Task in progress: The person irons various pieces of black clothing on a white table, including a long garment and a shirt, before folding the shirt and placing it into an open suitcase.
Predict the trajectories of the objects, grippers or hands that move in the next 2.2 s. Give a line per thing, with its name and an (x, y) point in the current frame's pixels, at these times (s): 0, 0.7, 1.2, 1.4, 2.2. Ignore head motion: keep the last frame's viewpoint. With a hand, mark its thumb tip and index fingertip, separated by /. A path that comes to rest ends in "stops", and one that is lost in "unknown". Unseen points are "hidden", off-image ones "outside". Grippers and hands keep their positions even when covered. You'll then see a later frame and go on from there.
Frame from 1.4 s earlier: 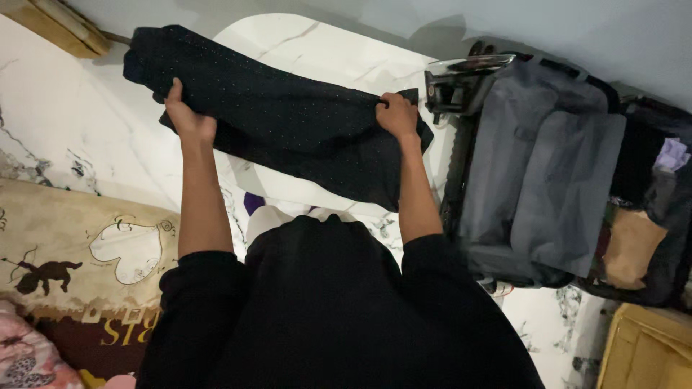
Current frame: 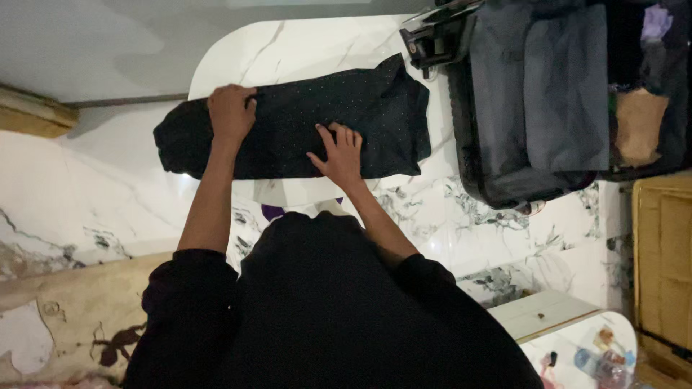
left hand: (252, 101)/(252, 95) (244, 86)/(243, 84) (252, 93)/(250, 92) (252, 92)/(250, 89) (356, 109)/(353, 85)
right hand: (310, 155)/(319, 128) (323, 142)/(320, 117) (335, 151)/(336, 121) (332, 156)/(334, 131) (363, 95)/(374, 70)

